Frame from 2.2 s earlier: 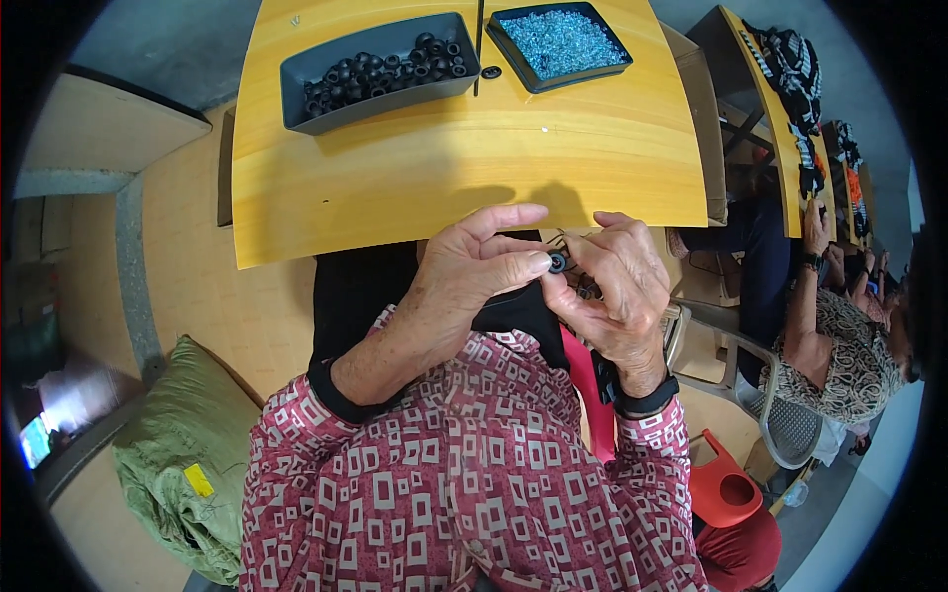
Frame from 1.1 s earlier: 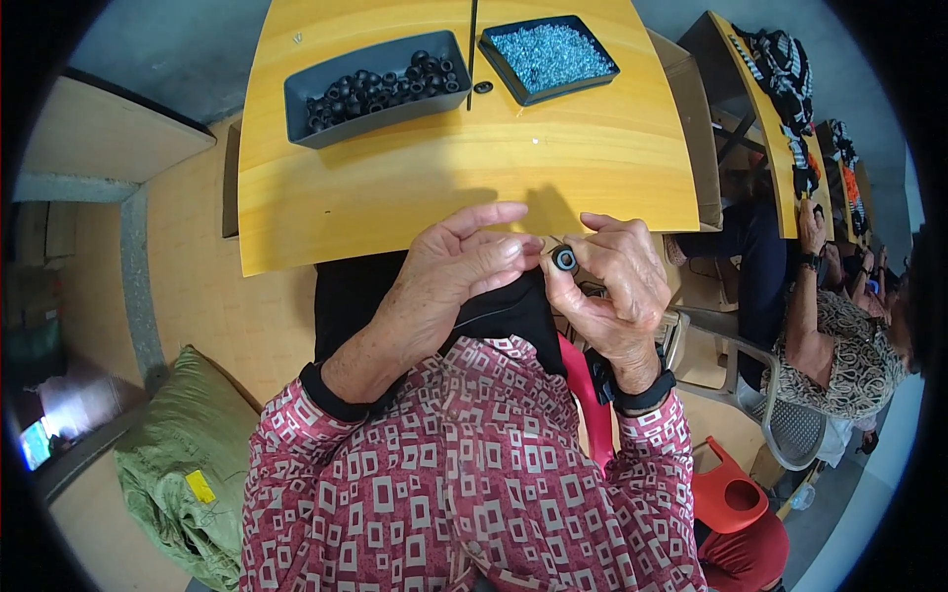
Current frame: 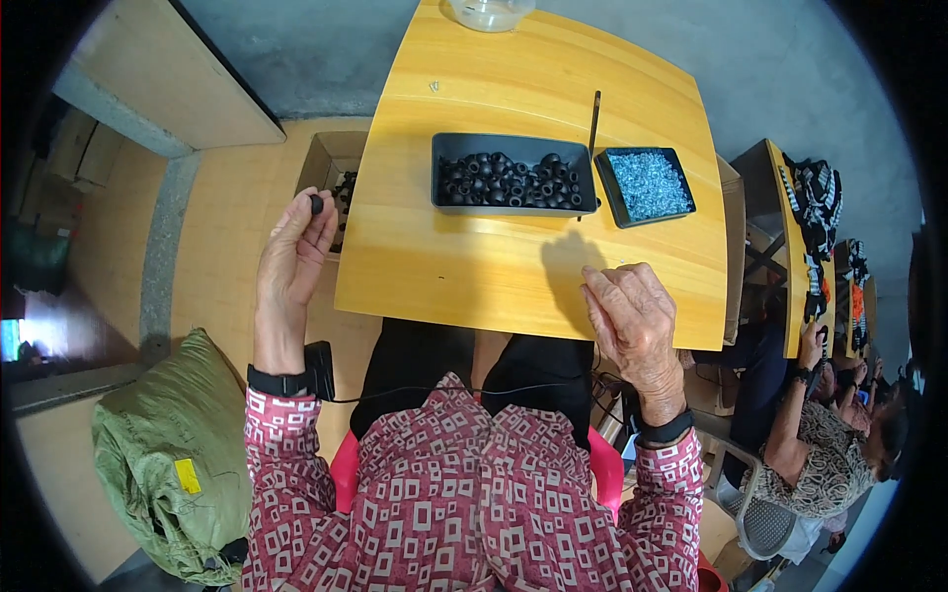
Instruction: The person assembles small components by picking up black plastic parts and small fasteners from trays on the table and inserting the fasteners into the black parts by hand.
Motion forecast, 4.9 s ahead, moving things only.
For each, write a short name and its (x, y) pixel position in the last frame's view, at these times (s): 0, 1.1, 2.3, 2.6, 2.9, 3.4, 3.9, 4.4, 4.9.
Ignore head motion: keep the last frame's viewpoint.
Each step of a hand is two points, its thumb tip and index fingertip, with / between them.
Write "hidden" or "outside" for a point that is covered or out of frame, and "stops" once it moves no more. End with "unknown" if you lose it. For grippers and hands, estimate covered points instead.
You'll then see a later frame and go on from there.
round black plastic shell: hidden hidden (543, 193) (499, 292) (484, 303) (497, 291) (494, 289) (498, 276) (504, 262)
cardboard box of black parts: (335, 185) (335, 185) (336, 227) (322, 222) stops
left hand: (299, 203)/(309, 192) (346, 180)/(351, 165) (350, 302)/(358, 295) (302, 262)/(304, 247) (469, 307)/(483, 279) (490, 298)/(500, 274) (485, 292)/(496, 276) (492, 279)/(502, 263) (493, 265)/(505, 249)
right hand: (594, 296)/(594, 275) (559, 173)/(558, 162) (552, 206)/(547, 178) (514, 306)/(511, 282) (510, 345)/(502, 308) (631, 208)/(632, 198) (548, 170)/(549, 172) (554, 176)/(556, 167) (571, 247)/(578, 242)

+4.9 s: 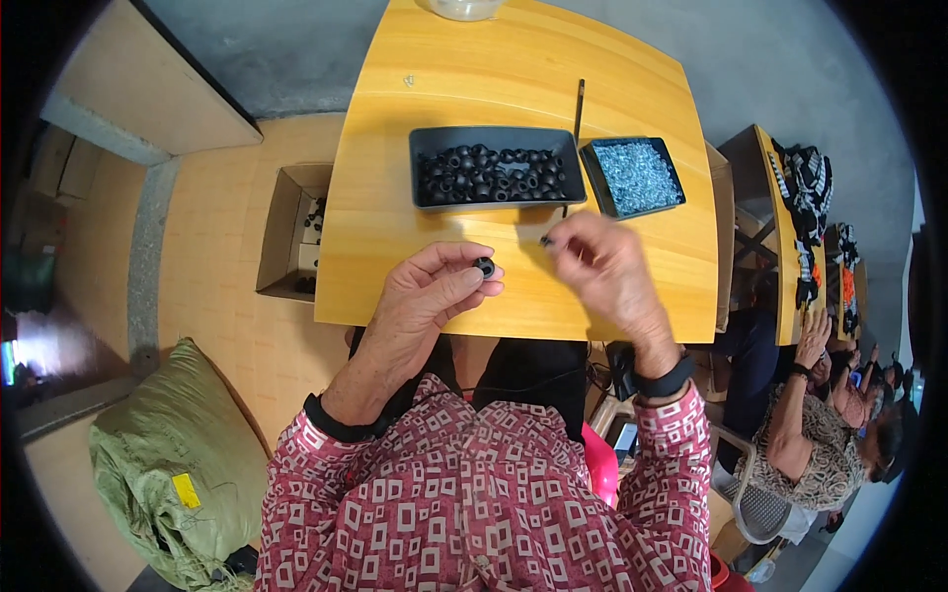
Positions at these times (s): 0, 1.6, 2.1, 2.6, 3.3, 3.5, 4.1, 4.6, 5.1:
round black plastic shell: (484, 266) (513, 265) (514, 266) (516, 267) (525, 269) (538, 269) (540, 276) (585, 287) (606, 324)
small clear fastener with wire legs: hidden hidden (653, 171) (651, 172) (652, 166) (649, 170) (648, 173) (639, 264) (626, 335)
left hand: (472, 270)/(484, 251) (506, 263)/(513, 253) (507, 267)/(515, 255) (509, 267)/(518, 256) (517, 269)/(526, 257) (528, 270)/(538, 257) (530, 277)/(539, 264) (573, 294)/(584, 267) (590, 330)/(604, 304)
right hand: (556, 244)/(563, 239) (650, 179)/(652, 176) (657, 178)/(654, 175) (658, 170)/(654, 170) (657, 172)/(654, 163) (654, 178)/(652, 163) (657, 177)/(652, 168) (644, 276)/(654, 264) (638, 346)/(645, 333)

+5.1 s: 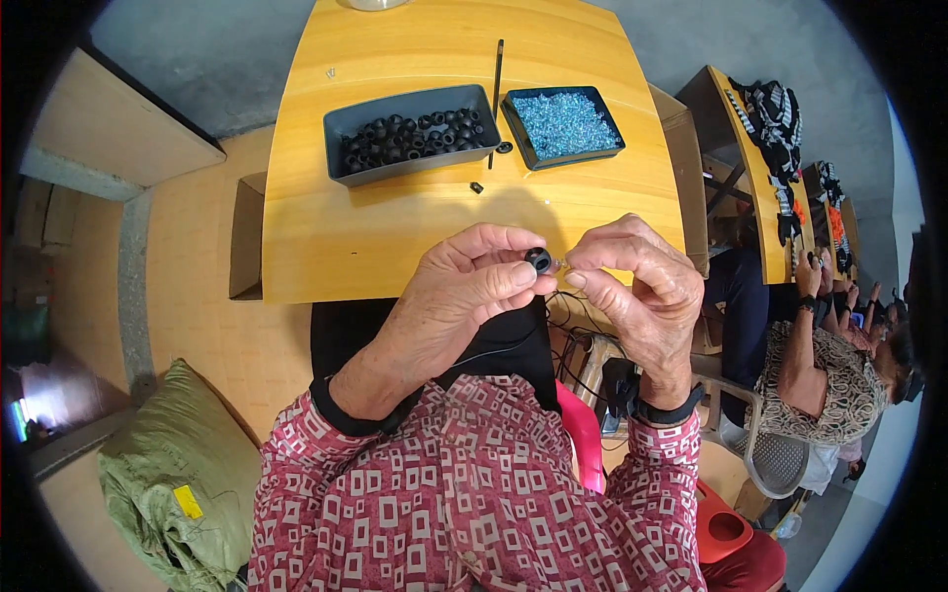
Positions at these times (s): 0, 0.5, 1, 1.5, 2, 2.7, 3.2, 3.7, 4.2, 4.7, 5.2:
round black plastic shell: (538, 260) (528, 252) (531, 251) (541, 265) (535, 275) (540, 275) (539, 279) (501, 270) (441, 260) (469, 255) (507, 275)
small black plastic plug: (476, 186) (476, 186) (476, 186) (476, 186) (476, 186) (476, 186) (476, 186) (476, 186) (477, 187) (501, 232) (522, 275)
small clear fastener with wire legs: (558, 266) (552, 268) (564, 270) (549, 267) (549, 272) (548, 279) (548, 283) (511, 275) (452, 262) (479, 255) hidden
left hand: (519, 268)/(534, 241) (504, 249)/(526, 235) (505, 245)/(527, 235) (522, 256)/(530, 253) (522, 275)/(532, 255) (528, 281)/(538, 257) (526, 281)/(537, 260) (479, 273)/(493, 253) (421, 265)/(433, 248) (453, 264)/(464, 239) (491, 280)/(503, 259)
right hand: (576, 277)/(579, 261) (566, 281)/(565, 266) (575, 279)/(574, 259) (560, 281)/(556, 260) (557, 291)/(557, 271) (555, 293)/(562, 278) (561, 294)/(566, 279) (580, 262)/(584, 253) (487, 197)/(484, 182) (516, 246)/(520, 235) (534, 289)/(539, 271)

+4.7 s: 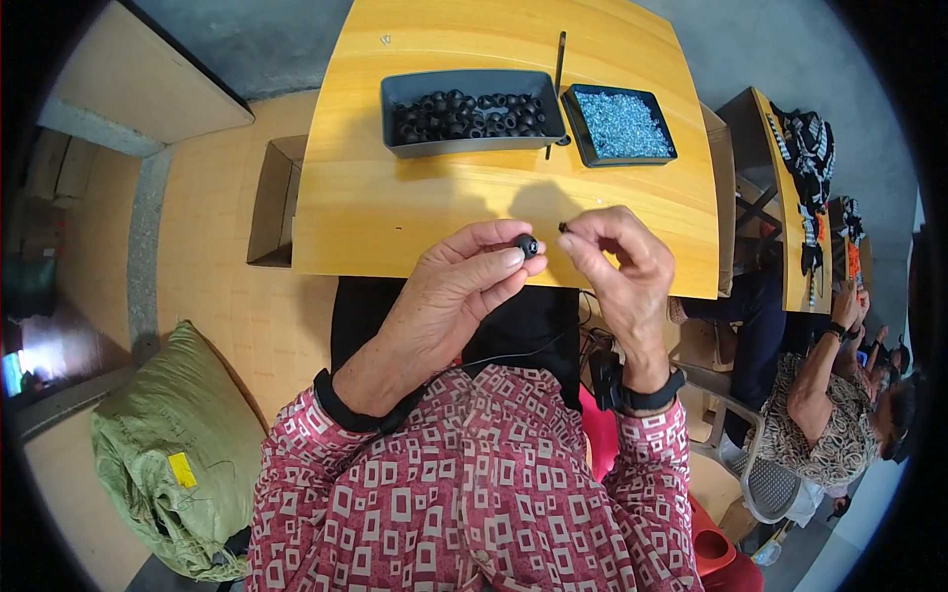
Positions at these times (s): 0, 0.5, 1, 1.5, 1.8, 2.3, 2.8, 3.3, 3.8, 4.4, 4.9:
round black plastic shell: (524, 246) (561, 271) (567, 278) (567, 281) (566, 280) (571, 279) (575, 286) (578, 290) (581, 299) stops
small black plastic plug: (563, 226) (587, 274) (592, 274) (585, 279) (582, 279) (590, 280) (598, 287) hidden hidden hidden hidden
left hand: (507, 252)/(520, 228) (545, 275)/(558, 254) (552, 283)/(561, 263) (554, 288)/(562, 265) (551, 280)/(555, 264) (556, 284)/(562, 266) (562, 291)/(569, 271) (561, 290)/(565, 272) (569, 284)/(579, 278) (571, 296)/(578, 288) (568, 305)/(578, 274)
right hand: (570, 242)/(576, 232) (587, 289)/(596, 271) (596, 288)/(600, 274) (595, 292)/(594, 278) (585, 294)/(587, 272) (595, 294)/(592, 272) (600, 302)/(604, 283) (582, 310)/(598, 275) (577, 310)/(600, 284) (572, 318)/(598, 279) (580, 319)/(607, 287)

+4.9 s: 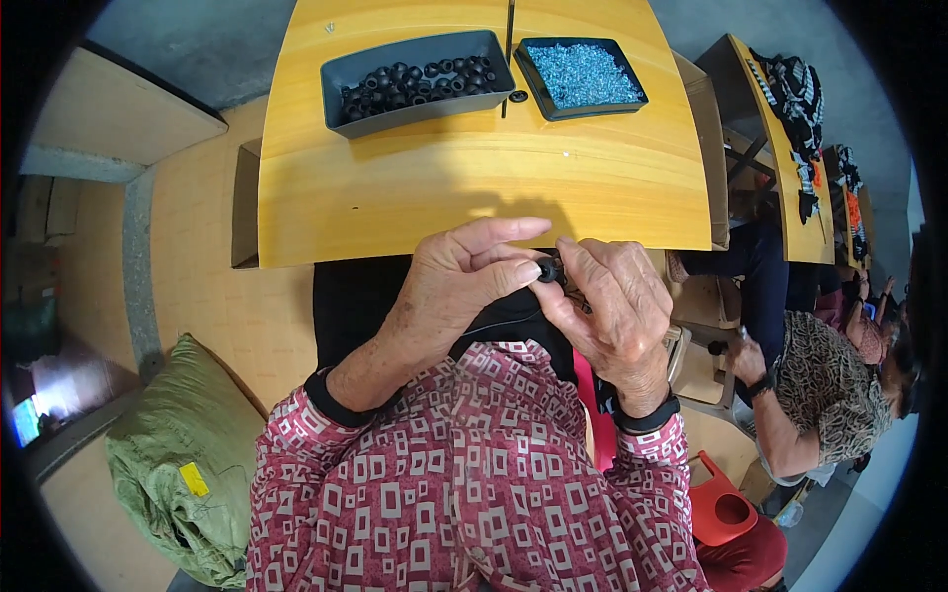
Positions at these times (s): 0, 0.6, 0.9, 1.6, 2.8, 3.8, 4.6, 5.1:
round black plastic shell: (547, 269) (550, 271) (551, 268) (557, 273) (528, 246) hidden hidden hidden
left hand: (531, 270)/(541, 236) (533, 271)/(540, 230) (532, 266)/(543, 234) (539, 271)/(545, 232) (503, 242)/(518, 223) (233, 219)/(238, 209) (347, 198)/(361, 179) (375, 159)/(384, 135)
right hand: (548, 284)/(570, 246) (553, 279)/(571, 254) (552, 276)/(573, 249) (550, 281)/(571, 252) (528, 252)/(537, 228) (522, 224)/(501, 195) (444, 87)/(419, 78) (424, 142)/(414, 114)

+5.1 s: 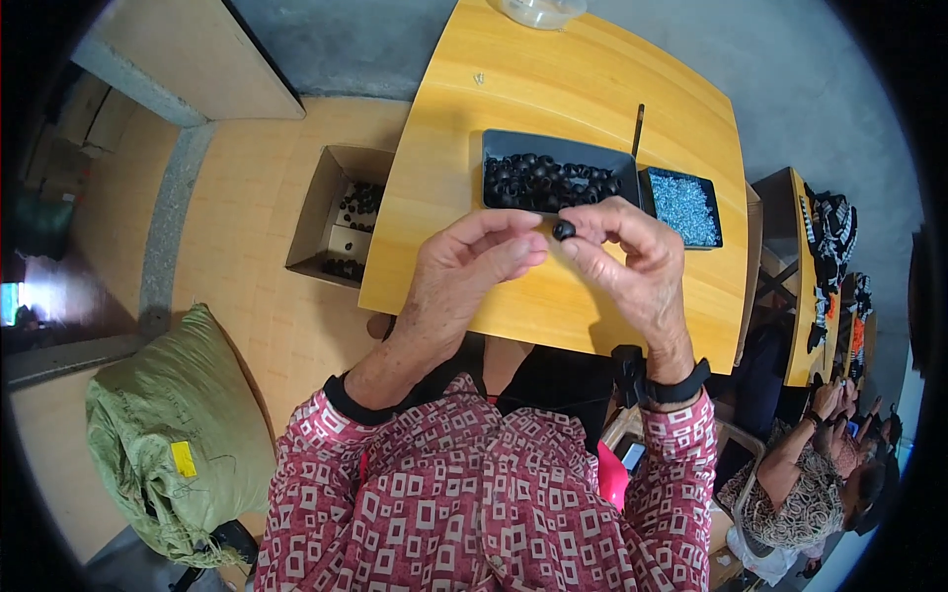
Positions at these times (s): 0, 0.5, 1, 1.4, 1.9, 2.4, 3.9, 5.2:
round black plastic shell: (563, 229) (574, 282) (562, 304) (547, 291) (480, 256) (483, 273) (467, 254) hidden
gray tray of black parts: (560, 175) (560, 175) (560, 175) (560, 175) (559, 183) (564, 207) (585, 240) (585, 240)
left hand: (525, 246)/(533, 224) (557, 281)/(564, 258) (548, 298)/(562, 288) (535, 290)/(543, 276) (476, 253)/(460, 206) (477, 268)/(461, 224) (466, 252)/(451, 210) (272, 279)/(293, 251)
right hand: (569, 246)/(568, 218) (575, 301)/(587, 273) (567, 321)/(576, 297) (666, 235)/(665, 222) (630, 204)/(634, 194) (642, 237)/(638, 233) (641, 393)/(641, 388) (610, 345)/(615, 347)

